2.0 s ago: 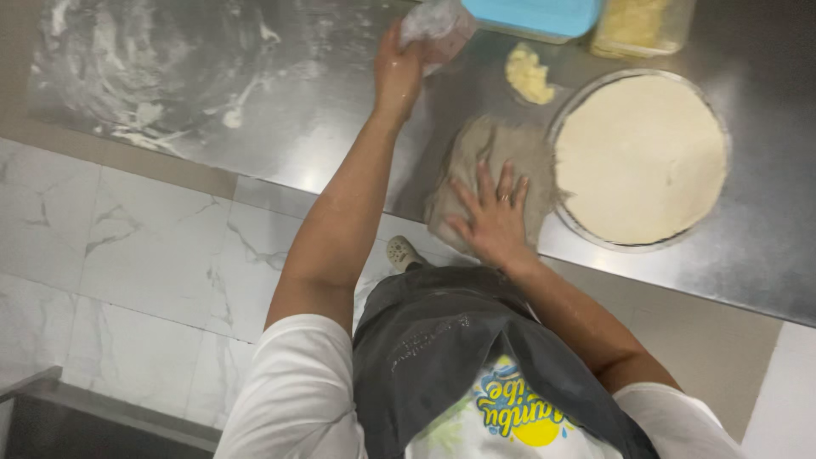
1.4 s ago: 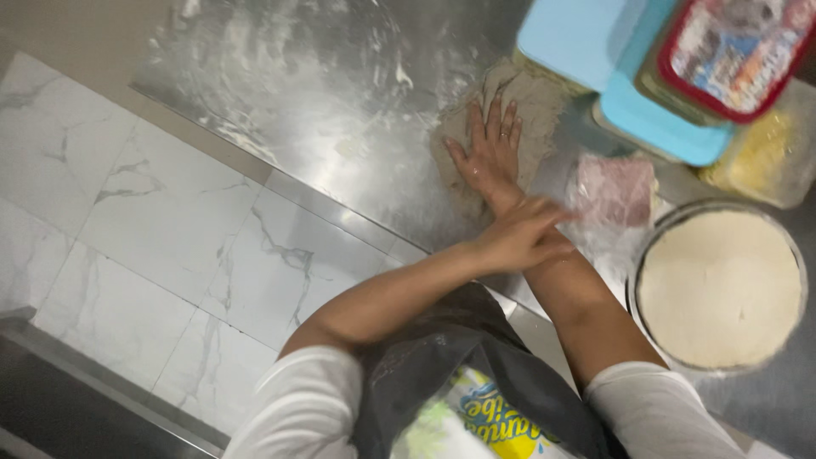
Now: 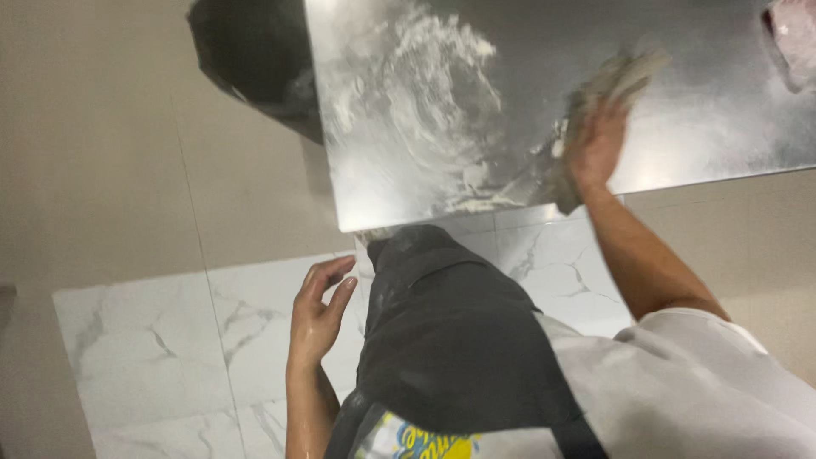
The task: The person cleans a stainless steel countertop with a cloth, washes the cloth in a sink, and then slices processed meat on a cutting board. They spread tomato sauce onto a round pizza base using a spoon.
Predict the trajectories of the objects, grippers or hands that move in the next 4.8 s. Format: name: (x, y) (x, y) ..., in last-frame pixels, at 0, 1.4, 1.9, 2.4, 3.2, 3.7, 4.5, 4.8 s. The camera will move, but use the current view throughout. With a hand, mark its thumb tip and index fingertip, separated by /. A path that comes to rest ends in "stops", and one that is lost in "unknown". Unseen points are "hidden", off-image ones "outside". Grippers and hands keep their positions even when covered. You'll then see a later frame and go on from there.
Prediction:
grey-beige cleaning cloth: (604, 108) (494, 157) (455, 161) (425, 13) (242, 2) (261, 18) (368, 141) (387, 152)
left hand: (354, 280)/(351, 260) (109, 88)/(131, 82) (148, 54)/(169, 49) (155, 61)/(178, 57) (56, 56)/(72, 44) (52, 90)/(68, 76) (157, 93)/(183, 86) (142, 93)/(167, 86)
right hand: (580, 110)/(611, 84) (491, 164)/(511, 144) (437, 168)/(461, 164) (414, 13)/(440, 5) (253, 13)/outside (276, 63)/(270, 43) (349, 173)/(371, 157) (314, 178)/(375, 140)

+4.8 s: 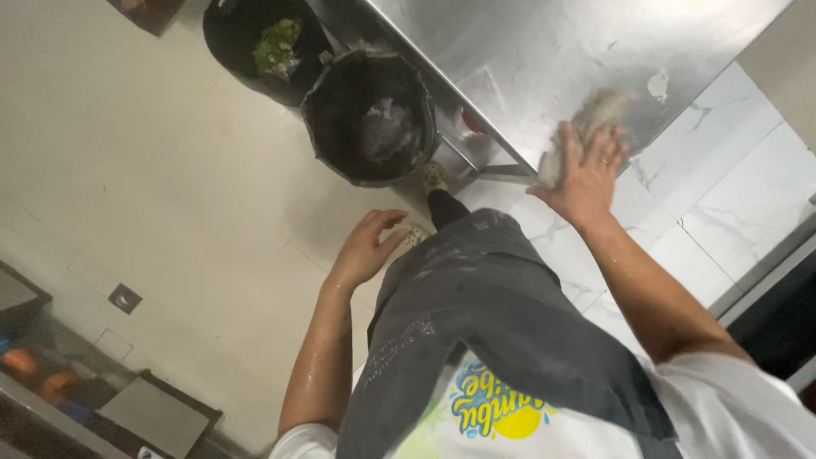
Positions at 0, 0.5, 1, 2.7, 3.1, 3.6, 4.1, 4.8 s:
grey-beige cleaning cloth: (587, 128) (411, 34) outside outside outside (384, 148) (241, 211) outside
left hand: (403, 236)/(402, 218) (373, 238)/(370, 223) (403, 140)/(394, 121) (357, 85)/(345, 75) (373, 88)/(363, 79) (349, 98)/(333, 84) (230, 314)/(220, 309) outside
right hand: (526, 197)/(565, 126) (417, 67)/(381, 19) outside outside outside (383, 145)/(358, 141) (236, 189)/(229, 188) outside

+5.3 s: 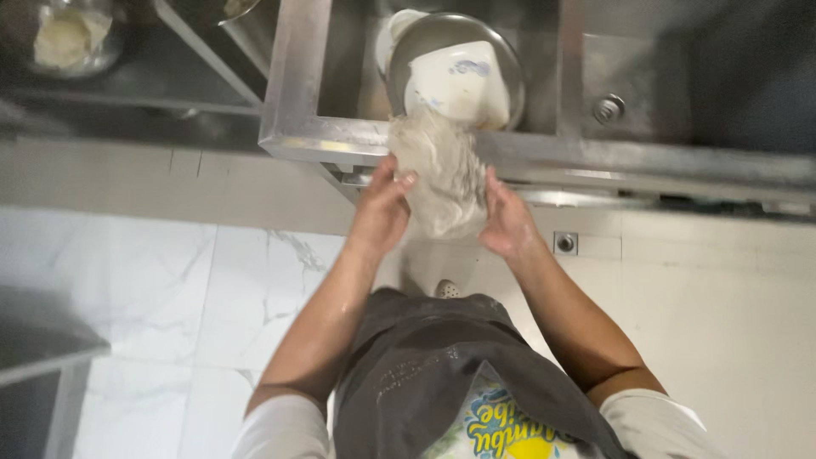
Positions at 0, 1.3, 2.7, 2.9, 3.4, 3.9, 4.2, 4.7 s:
grey-beige cleaning cloth: (439, 172) (437, 17) outside outside outside outside outside outside
left hand: (411, 178)/(410, 153) outside outside outside outside outside outside outside
right hand: (488, 173)/(466, 170) outside outside outside outside outside outside outside

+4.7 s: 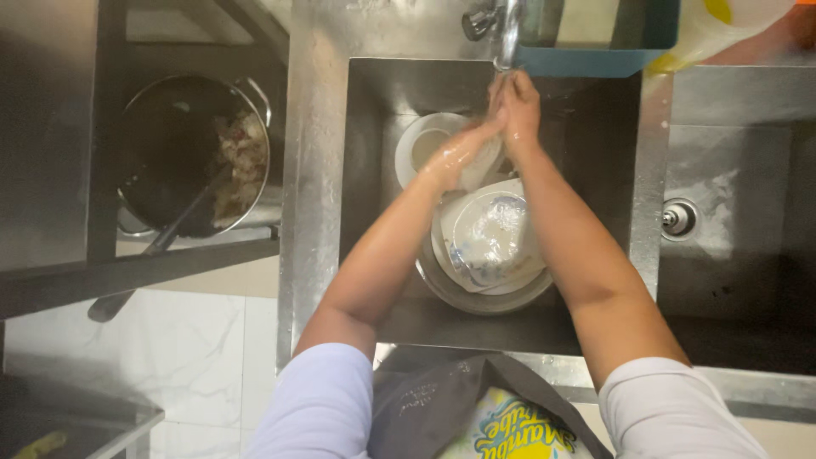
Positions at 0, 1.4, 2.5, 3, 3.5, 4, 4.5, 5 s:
grey-beige cleaning cloth: (485, 153) (483, 150) (463, 136) (461, 147) (488, 131) (466, 161) (493, 163) (484, 104)
left hand: (493, 118)/(498, 117) (499, 150)/(485, 126) (424, 92)/(443, 95) (475, 109)/(488, 111) (489, 105)/(491, 97) (477, 111)/(485, 114) (492, 111)/(498, 121) (452, 51)/(474, 60)
right hand: (508, 76)/(498, 82) (470, 119)/(482, 109) (491, 134)/(494, 133) (448, 129)/(459, 144) (491, 141)/(485, 137) (441, 138)/(454, 143) (497, 108)/(495, 119) (518, 141)/(516, 108)

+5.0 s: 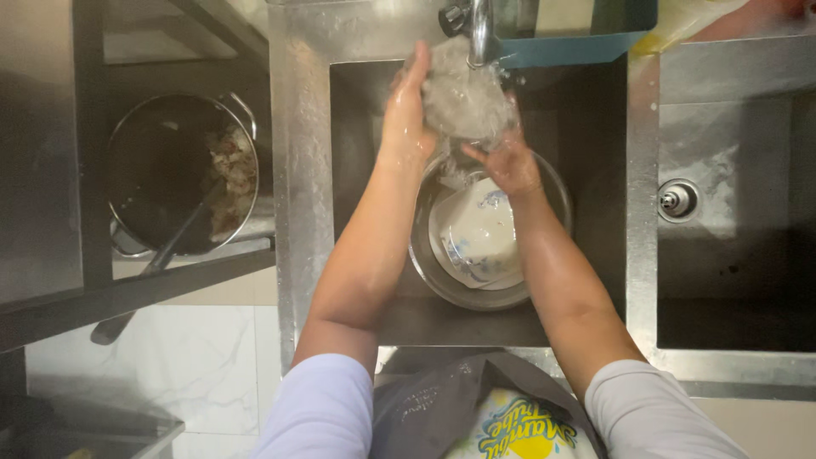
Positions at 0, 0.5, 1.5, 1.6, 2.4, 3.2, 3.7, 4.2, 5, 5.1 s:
grey-beige cleaning cloth: (464, 99) (469, 153) (460, 111) (457, 123) (488, 169) (479, 149) (460, 161) (455, 125) (472, 157) (473, 153)
left hand: (425, 50)/(449, 57) (454, 110)/(470, 113) (463, 85)/(447, 50) (465, 98)/(437, 39) (497, 189)/(532, 148) (519, 131)/(518, 131) (494, 123)/(493, 123) (446, 16)/(432, 33) (447, 67)/(428, 45) (410, 135)/(446, 114)
right hand: (502, 134)/(498, 101) (439, 112)/(455, 130) (439, 103)/(455, 58) (445, 77)/(458, 56) (506, 115)/(482, 118) (413, 208)/(429, 192) (412, 189)/(412, 175) (432, 114)/(447, 123) (522, 88)/(510, 106) (536, 112)/(519, 127)

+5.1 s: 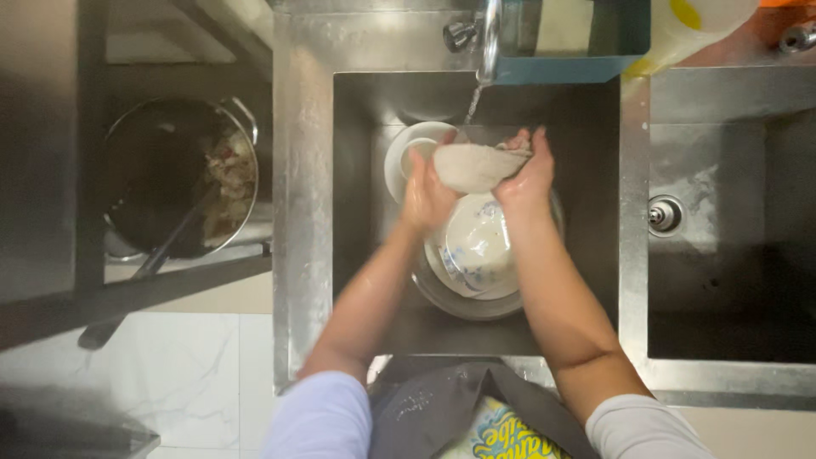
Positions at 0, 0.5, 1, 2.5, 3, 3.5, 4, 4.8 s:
grey-beige cleaning cloth: (477, 166) (470, 218) (494, 283) (502, 291) (505, 365) outside outside outside
left hand: (417, 146)/(452, 127) (469, 220)/(454, 192) (504, 251)/(511, 250) (493, 324)/(497, 258) (473, 374)/(493, 334) outside outside outside
right hand: (537, 129)/(521, 142) (498, 198)/(488, 189) (421, 359)/(455, 340) (497, 266)/(506, 274) (506, 362)/(512, 337) outside outside outside

